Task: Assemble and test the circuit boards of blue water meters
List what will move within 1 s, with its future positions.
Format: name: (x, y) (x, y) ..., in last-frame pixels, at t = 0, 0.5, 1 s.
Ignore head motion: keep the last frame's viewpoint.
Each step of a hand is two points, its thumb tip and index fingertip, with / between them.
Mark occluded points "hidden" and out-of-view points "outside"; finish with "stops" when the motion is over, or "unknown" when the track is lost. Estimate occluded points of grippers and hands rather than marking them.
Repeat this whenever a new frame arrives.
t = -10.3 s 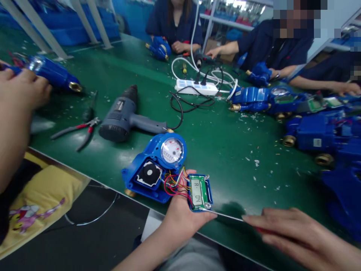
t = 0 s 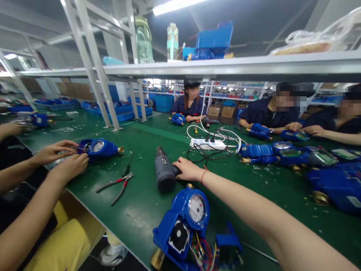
right hand: (175, 175)/(173, 166) (240, 245)/(225, 226) (242, 224)/(239, 243)

